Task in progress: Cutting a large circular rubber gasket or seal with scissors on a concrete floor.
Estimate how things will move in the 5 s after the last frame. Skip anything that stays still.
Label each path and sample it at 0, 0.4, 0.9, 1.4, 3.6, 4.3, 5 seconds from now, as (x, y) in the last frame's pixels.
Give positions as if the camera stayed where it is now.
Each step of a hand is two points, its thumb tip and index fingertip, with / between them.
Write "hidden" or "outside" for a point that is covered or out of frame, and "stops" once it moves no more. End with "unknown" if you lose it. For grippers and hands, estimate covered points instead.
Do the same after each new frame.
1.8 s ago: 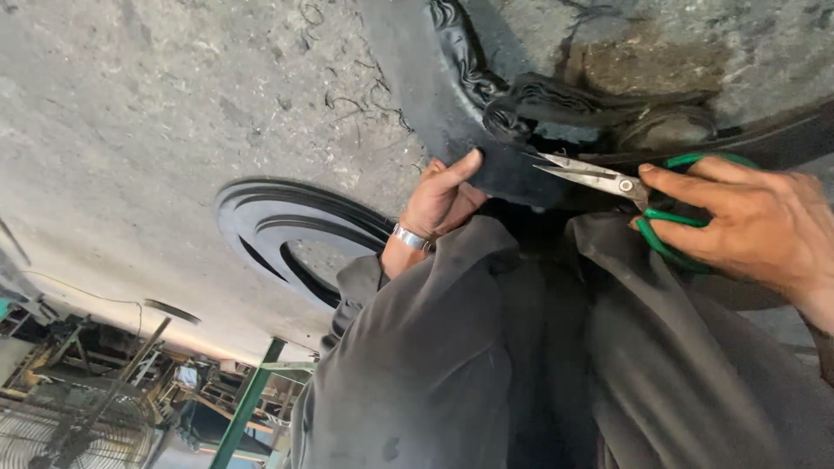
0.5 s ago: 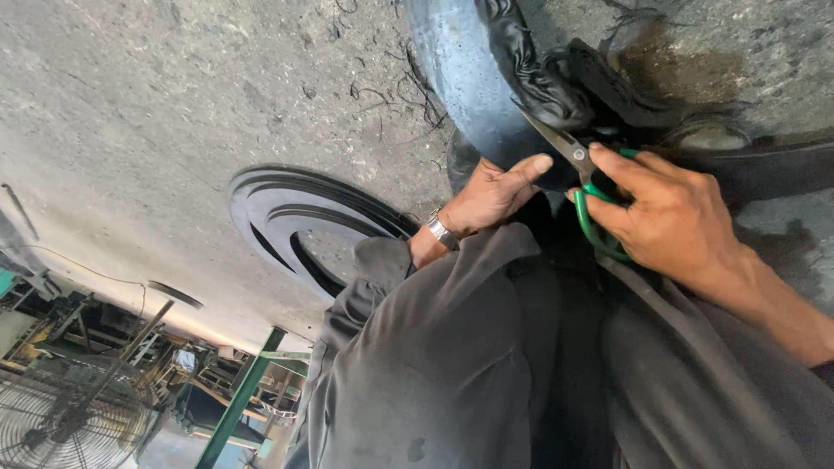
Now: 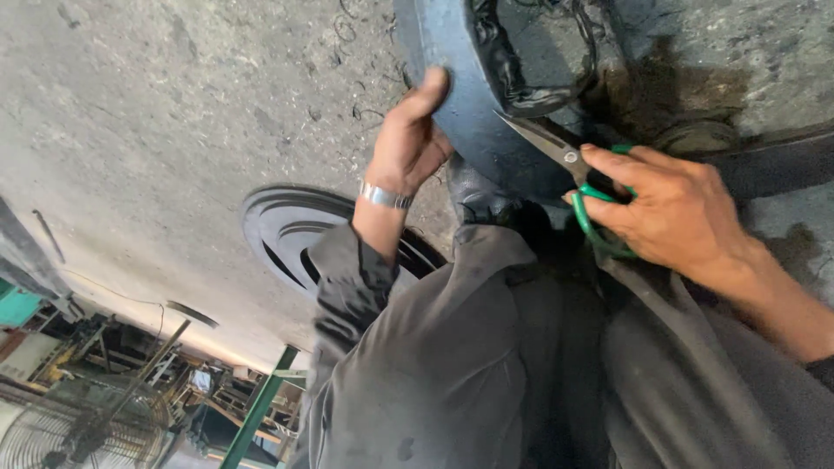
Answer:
green-handled scissors: (580, 167) (640, 209) (626, 212) (628, 196) (718, 242) (637, 213) (576, 202)
large black rubber ring gasket: (495, 141) (528, 183) (526, 184) (552, 162) (554, 204) (539, 204) (521, 199)
wrinkled black rubber trim strip: (541, 99) (572, 121) (579, 129) (580, 117) (595, 164) (583, 158) (582, 146)
left hand: (421, 78)/(454, 65) (492, 147)/(508, 131) (494, 153)/(508, 133) (525, 129)/(540, 117) (490, 164)/(517, 162) (504, 187)/(512, 159) (513, 189)/(525, 166)
right hand: (583, 205)/(579, 190) (659, 248)/(647, 223) (661, 253)/(638, 240) (624, 236)/(628, 222) (725, 285)/(733, 226) (668, 253)/(643, 209) (593, 246)/(585, 226)

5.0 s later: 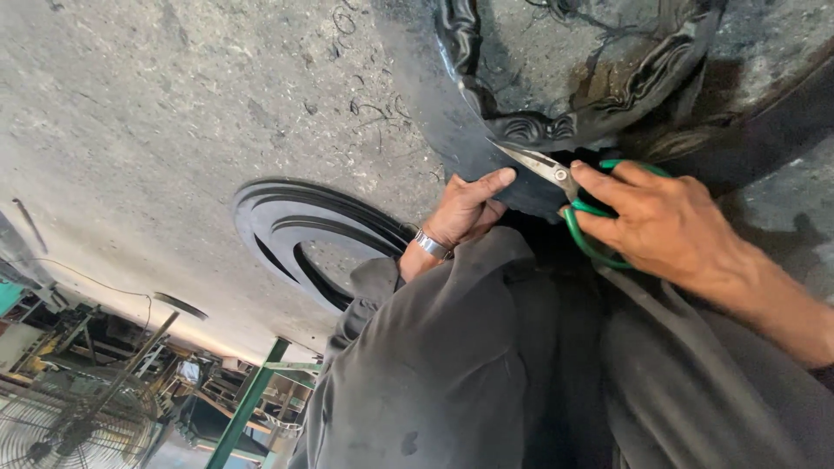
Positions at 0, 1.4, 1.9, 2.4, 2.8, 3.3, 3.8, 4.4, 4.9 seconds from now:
green-handled scissors: (569, 184) (638, 198) (675, 227) (663, 216) (667, 213) (636, 208) (605, 194) (574, 161) (612, 151)
large black rubber ring gasket: (515, 185) (546, 184) (557, 188) (559, 184) (555, 184) (549, 185) (526, 156) (508, 132) (534, 124)
wrinkled black rubber trim strip: (573, 128) (607, 137) (609, 141) (613, 141) (613, 137) (609, 142) (602, 136) (615, 115) (699, 59)
left hand: (506, 175)/(517, 151) (518, 162)/(530, 145) (520, 167)/(542, 151) (529, 168)/(552, 161) (527, 173)/(550, 156) (529, 170)/(552, 155) (531, 171)/(549, 146) (554, 176)/(566, 158) (542, 172)/(540, 157)
right hand: (588, 227)/(580, 208) (655, 238)/(648, 183) (693, 260)/(691, 207) (689, 258)/(667, 212) (684, 248)/(672, 196) (668, 248)/(643, 238) (614, 231)/(604, 214) (566, 198)/(581, 153) (605, 188)/(628, 136)

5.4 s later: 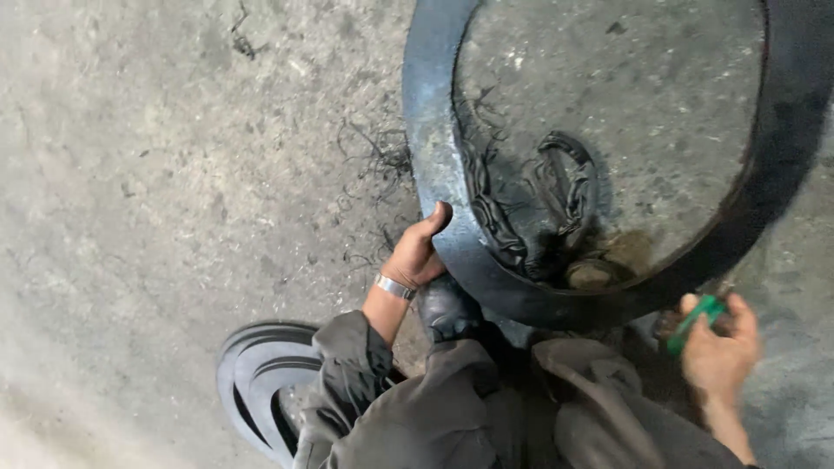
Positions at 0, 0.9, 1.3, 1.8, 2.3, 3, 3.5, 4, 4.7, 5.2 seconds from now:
green-handled scissors: (698, 315) (618, 305) (582, 309) (546, 300) (522, 292) (504, 272) (566, 291) (581, 310) (565, 310) (557, 311)
large black rubber ring gasket: (521, 300) (497, 290) (488, 287) (483, 286) (464, 263) (456, 248) (488, 278) (501, 289) (500, 292) (496, 295)
wrinkled black rubber trim strip: (563, 221) (554, 238) (543, 243) (541, 241) (547, 244) (548, 245) (567, 237) (565, 236) stops
left hand: (438, 209)/(462, 212) (453, 258)/(488, 260) (455, 264)/(482, 264) (464, 271)/(482, 265) (476, 273)/(492, 268) (489, 269)/(503, 267) (458, 248)/(474, 240) (478, 273)/(496, 268) (484, 279)/(500, 274) (482, 281)/(498, 275)
right hand: (688, 302)/(719, 295) (636, 339)/(635, 297) (599, 338)/(585, 296) (564, 332)/(548, 311) (528, 321)/(528, 306) (504, 298)/(509, 265) (587, 325)/(574, 298) (594, 337)/(586, 301) (581, 342)/(567, 320) (564, 342)/(562, 307)

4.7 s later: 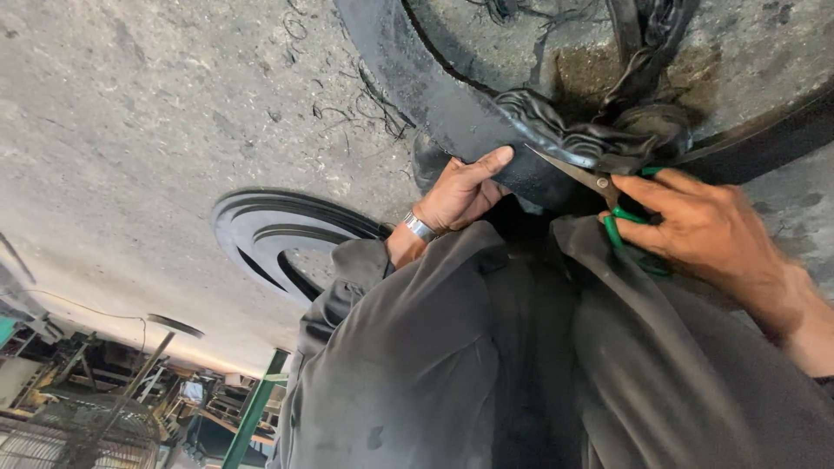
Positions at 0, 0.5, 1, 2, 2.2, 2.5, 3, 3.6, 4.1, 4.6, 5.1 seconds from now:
green-handled scissors: (609, 190) (598, 192) (578, 171) (587, 183) (566, 169) (524, 146) (534, 131) (797, 188) (767, 188) (725, 187) (634, 190)
large black rubber ring gasket: (521, 169) (516, 173) (518, 162) (520, 171) (509, 151) (476, 134) (479, 131) (518, 175) (523, 172) (530, 177) (526, 184)
wrinkled black rubber trim strip: (628, 86) (626, 87) (632, 84) (633, 85) (634, 79) (645, 59) (636, 70) (627, 69) stops
left hand: (501, 152)/(523, 143) (497, 155)/(520, 145) (504, 156)/(523, 146) (507, 160)/(525, 155) (508, 162)/(526, 155) (520, 171)/(528, 177) (530, 179)/(541, 161) (376, 82)/(441, 75) (425, 108)/(438, 90) (490, 160)/(500, 140) (493, 164)/(502, 142)
right hand: (623, 231)/(610, 203) (601, 232)/(605, 186) (590, 204)/(589, 151) (594, 221)/(591, 177) (581, 208)/(572, 192) (537, 185)/(538, 145) (537, 162)/(547, 112) (798, 176)/(771, 178) unknown

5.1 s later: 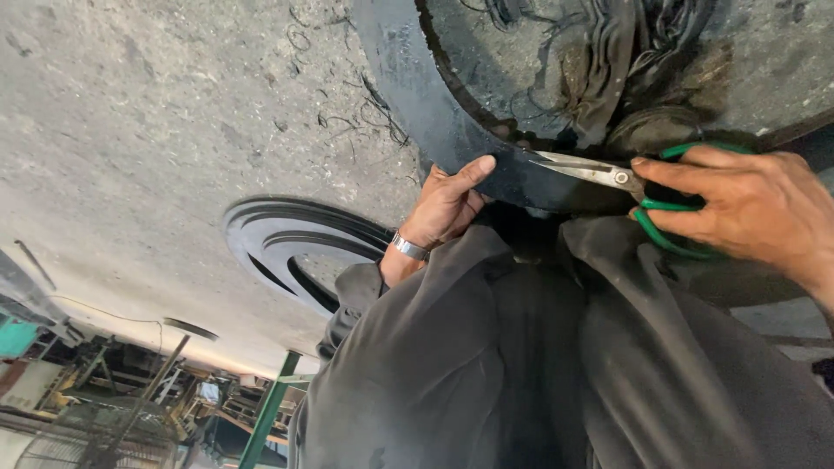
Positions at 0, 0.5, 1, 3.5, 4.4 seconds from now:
green-handled scissors: (632, 182) (604, 185) (564, 178) hidden (588, 188)
large black rubber ring gasket: (521, 180) (514, 179) (505, 166) (528, 183) (512, 179)
right hand: (669, 214)/(650, 210) (631, 226)/(610, 208) (585, 214)/(573, 199) unknown

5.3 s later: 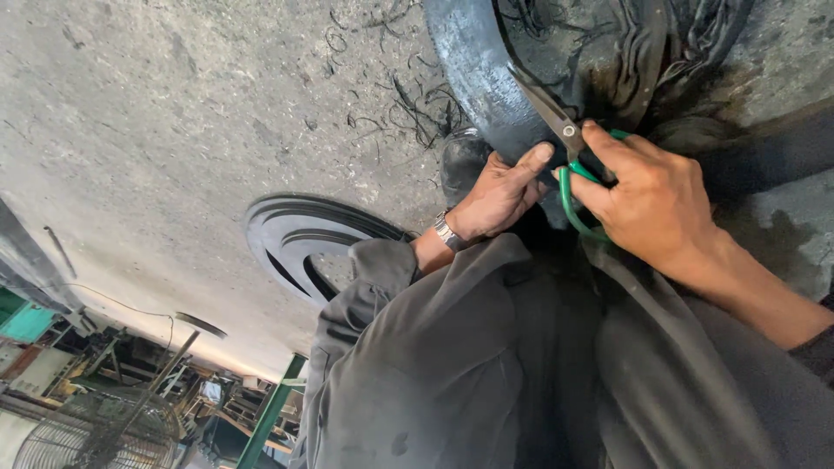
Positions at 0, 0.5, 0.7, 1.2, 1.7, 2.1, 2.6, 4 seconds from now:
green-handled scissors: (573, 143) (604, 156) (822, 179) (768, 189) (717, 198) (649, 217) (614, 203) (708, 183)
large black rubber ring gasket: (515, 124) (534, 122) (554, 151) (566, 176) (563, 193) (554, 197) (547, 192) (576, 162)
left hand: (542, 150)/(556, 142) (524, 138)/(541, 140) (413, 34)/(472, 19) (478, 102)/(495, 89) (521, 170)/(541, 148) (526, 180)/(538, 157) (531, 184)/(536, 187) (508, 103)/(540, 96)
right hand: (573, 181)/(574, 151) (603, 188)/(629, 134) (799, 181)/(820, 160) unknown

